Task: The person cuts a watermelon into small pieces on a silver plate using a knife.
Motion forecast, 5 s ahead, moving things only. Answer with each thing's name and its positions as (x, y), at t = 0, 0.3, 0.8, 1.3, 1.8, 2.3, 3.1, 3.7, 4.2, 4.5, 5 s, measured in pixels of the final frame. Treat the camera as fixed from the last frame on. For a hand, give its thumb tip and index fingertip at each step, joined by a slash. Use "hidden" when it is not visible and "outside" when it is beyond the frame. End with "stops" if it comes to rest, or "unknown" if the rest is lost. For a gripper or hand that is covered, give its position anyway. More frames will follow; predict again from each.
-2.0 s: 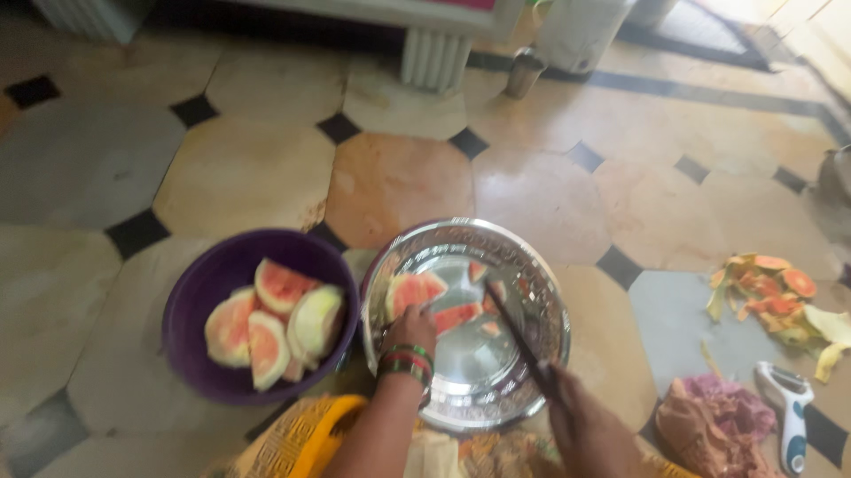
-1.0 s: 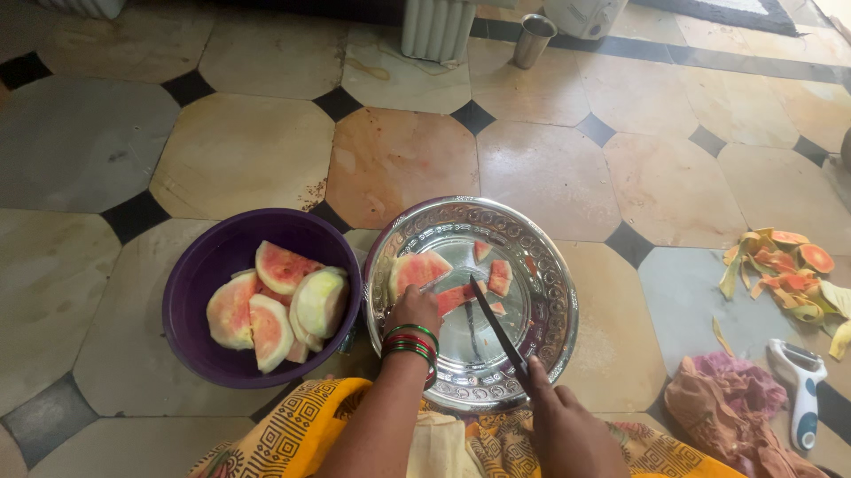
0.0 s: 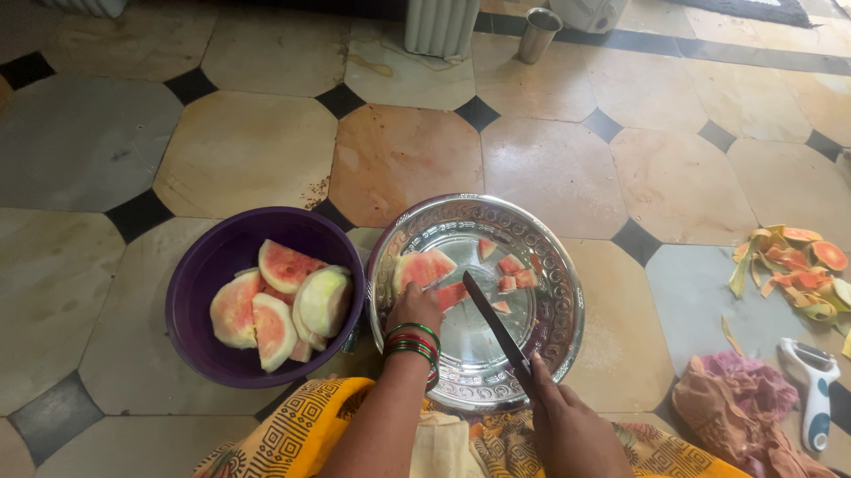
black knife: (501, 332) (495, 341) (505, 333) (492, 339) (486, 346) (498, 331) (491, 333) (486, 341) (510, 328) (488, 334) (493, 337)
right hand: (535, 408)/(536, 351) (527, 435)/(530, 359) (536, 407)/(540, 351) (525, 412)/(529, 359) (513, 440)/(511, 361) (525, 404)/(533, 348) (524, 439)/(525, 359) (525, 431)/(516, 362) (541, 406)/(539, 342) (526, 425)/(517, 355) (522, 427)/(525, 361)

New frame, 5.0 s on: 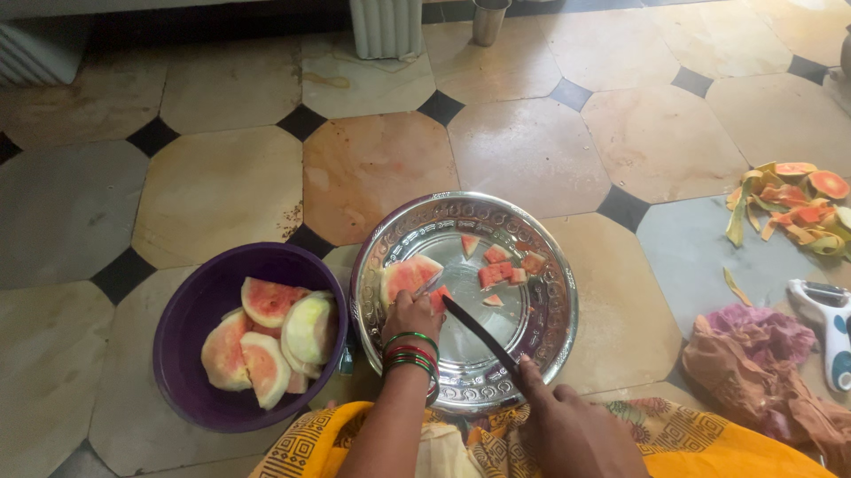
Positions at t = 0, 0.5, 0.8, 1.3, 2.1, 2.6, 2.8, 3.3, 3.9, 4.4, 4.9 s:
black knife: (487, 340) (476, 346) (477, 347) (484, 350) (501, 321) (516, 323) (513, 312) (500, 325) (491, 325) (481, 322) (461, 323)
watermelon wedge with pale rind: (408, 276) (408, 276) (408, 276) (408, 276) (408, 276) (417, 274) (431, 287) (434, 291) (435, 294) (438, 306) (441, 310)
left hand: (440, 314)/(428, 302) (441, 319)/(429, 309) (440, 321)/(428, 311) (442, 324)/(428, 300) (454, 310)/(436, 277) (399, 284)/(390, 261) (407, 295)/(394, 268) (426, 315)/(405, 289) (427, 323)/(411, 293) (451, 333)/(400, 286) (450, 338)/(409, 289)
right hand: (527, 430)/(523, 360) (524, 428)/(506, 359) (530, 427)/(506, 364) (525, 435)/(519, 371) (550, 406)/(532, 336) (571, 388)/(554, 334) (561, 379)/(552, 323) (546, 393)/(538, 334) (535, 394)/(531, 337) (524, 392)/(519, 335) (504, 391)/(495, 333)

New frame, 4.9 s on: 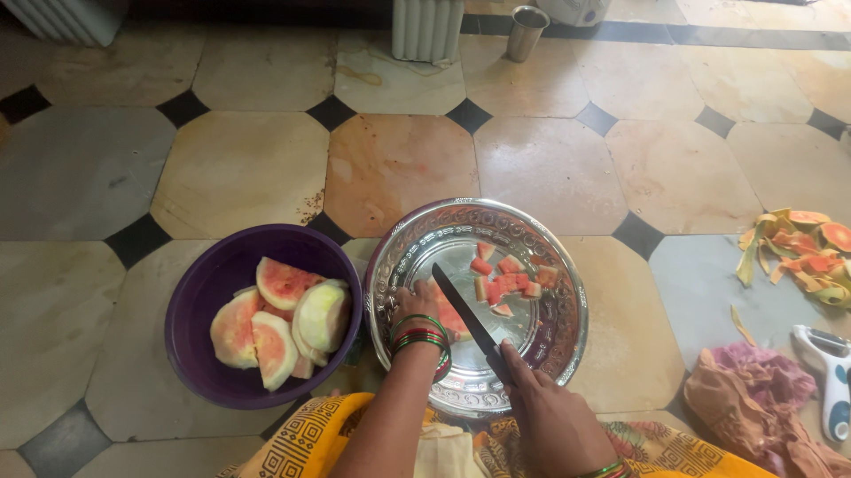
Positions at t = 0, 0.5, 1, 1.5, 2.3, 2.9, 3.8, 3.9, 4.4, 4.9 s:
black knife: (475, 324) (471, 325) (472, 333) (476, 343) (507, 367) (518, 354) (512, 326) (510, 328) (515, 340) (517, 341)
watermelon wedge with pale rind: (448, 313) (448, 313) (451, 312) (442, 307) (432, 298) (429, 284) (438, 281) (437, 282) (453, 290) (450, 291)
long tapered watermelon strip: hidden hidden hidden (457, 301) (457, 301) (457, 301) (450, 306) (448, 305) (450, 320) (447, 318)
left hand: (458, 340)/(421, 288) (456, 340)/(424, 293) (456, 337)/(424, 293) (457, 337)/(424, 294) (434, 329)/(418, 296) (423, 303)/(414, 283) (435, 326)/(432, 295) (433, 326)/(430, 297) (433, 294)/(425, 294) (426, 304)/(426, 304)
right hand: (511, 394)/(506, 338) (513, 418)/(500, 341) (515, 415)/(497, 343) (515, 440)/(512, 366) (561, 440)/(537, 402) (572, 411)/(556, 359) (565, 385)/(554, 335) (557, 380)/(551, 334) (587, 391)/(575, 350) (594, 393)/(574, 354)

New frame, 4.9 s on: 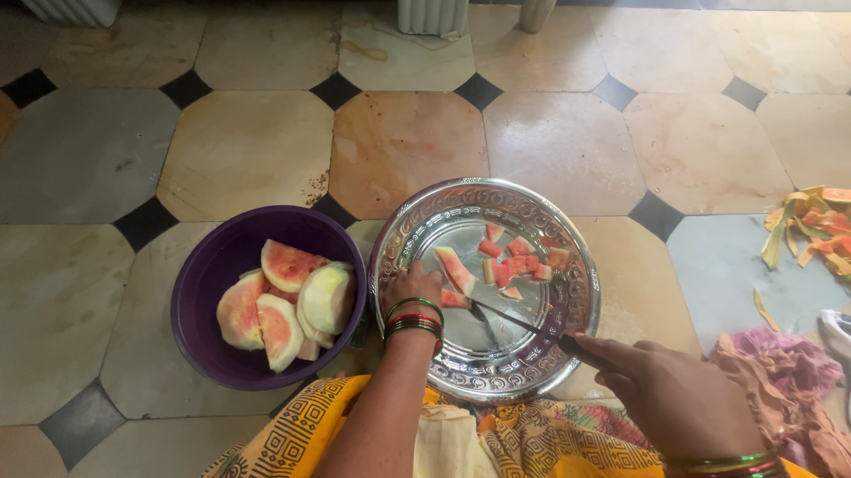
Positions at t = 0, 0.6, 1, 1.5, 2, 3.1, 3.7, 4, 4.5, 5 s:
black knife: (524, 324) (521, 322) (519, 322) (519, 325) (517, 320) (510, 292) (518, 321) (534, 303) (503, 313) (482, 320)
watermelon wedge with pale rind: (455, 271) (452, 269) (451, 269) (451, 271) (450, 272) (436, 250) (446, 286) (448, 283) (442, 277) (440, 276)
long tapered watermelon strip: (452, 299) (452, 296) (451, 297) (452, 298) (452, 300) (457, 303) (470, 335) stops
left hand: (431, 283)/(432, 283) (430, 283)/(432, 283) (429, 284)/(431, 284) (428, 285)/(429, 283) (428, 284)/(431, 284) (453, 321)/(433, 290) (441, 287)/(429, 267) (428, 280)/(427, 276) (434, 288)/(428, 281) (439, 291)/(430, 284)
right hand: (604, 380)/(585, 339) (601, 380)/(585, 336) (592, 378)/(573, 330) (594, 380)/(576, 335) (589, 374)/(574, 337) (570, 351)/(559, 309) (569, 362)/(542, 322) (582, 358)/(582, 316) (549, 375)/(544, 321) (526, 408)/(512, 331)

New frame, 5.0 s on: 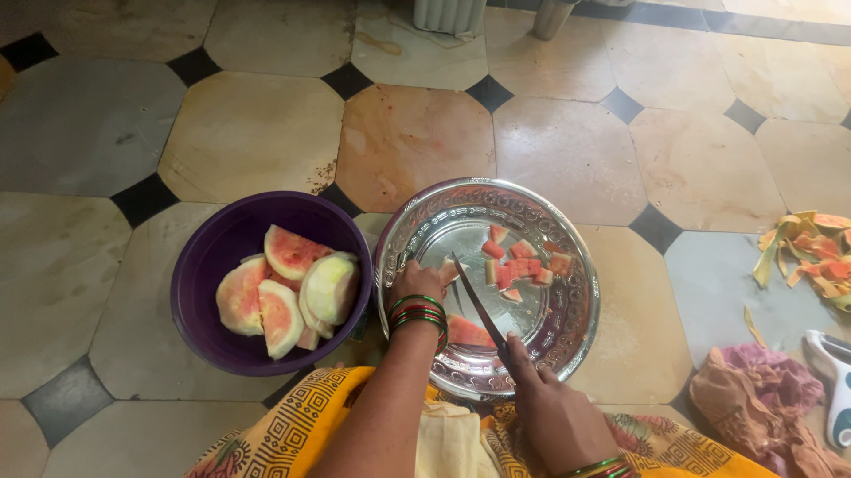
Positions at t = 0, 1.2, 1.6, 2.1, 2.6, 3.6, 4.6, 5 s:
left hand: (440, 290)/(432, 282) (445, 272)/(430, 278) (451, 266)/(426, 275) (426, 274)/(426, 270) (425, 270)/(426, 269) (433, 262)/(427, 273) (424, 277)/(423, 272) (421, 276)/(425, 273)
right hand: (526, 406)/(516, 330) (518, 389)/(515, 328) (517, 405)/(507, 333) (520, 381)/(524, 319) (514, 386)/(516, 325) (513, 383)/(516, 320) (508, 387)/(515, 322) (504, 392)/(506, 329)

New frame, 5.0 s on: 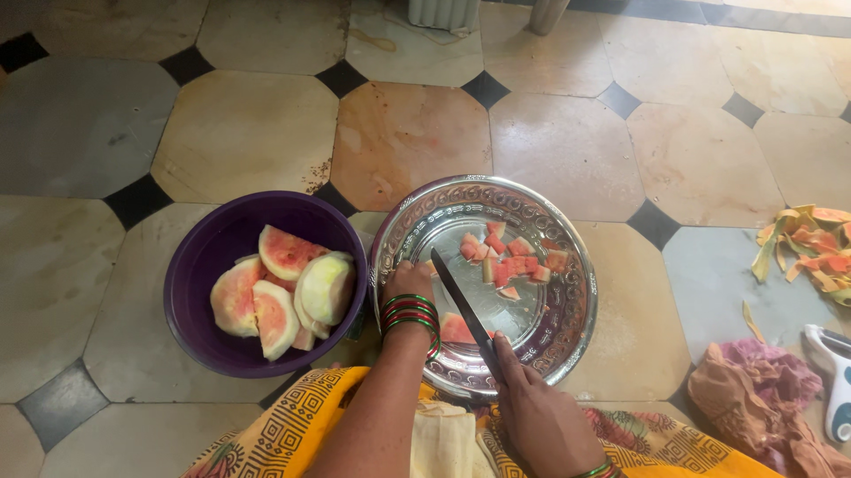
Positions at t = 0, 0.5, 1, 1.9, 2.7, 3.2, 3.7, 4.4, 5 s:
black knife: (468, 313) (464, 321) (478, 307) (524, 280) (484, 302) (488, 301) (488, 305) (493, 311) (487, 301)
long tapered watermelon strip: (459, 329) (459, 329) (459, 329) (477, 327) (434, 259) (437, 260) (437, 263) (439, 263) (443, 258)
left hand: (416, 274)/(420, 271) (417, 272)/(422, 270) (413, 269)/(416, 265) (451, 303)/(455, 295) (412, 264)/(406, 254) (418, 262)/(411, 260) (419, 262)/(410, 262) (424, 259)/(416, 263) (427, 260)/(420, 260)
right hand: (501, 392)/(502, 328) (494, 394)/(497, 335) (508, 384)/(512, 319) (540, 346)/(558, 296) (512, 372)/(523, 320) (523, 382)/(522, 319) (525, 395)/(517, 326) (532, 393)/(531, 329) (514, 385)/(520, 322)

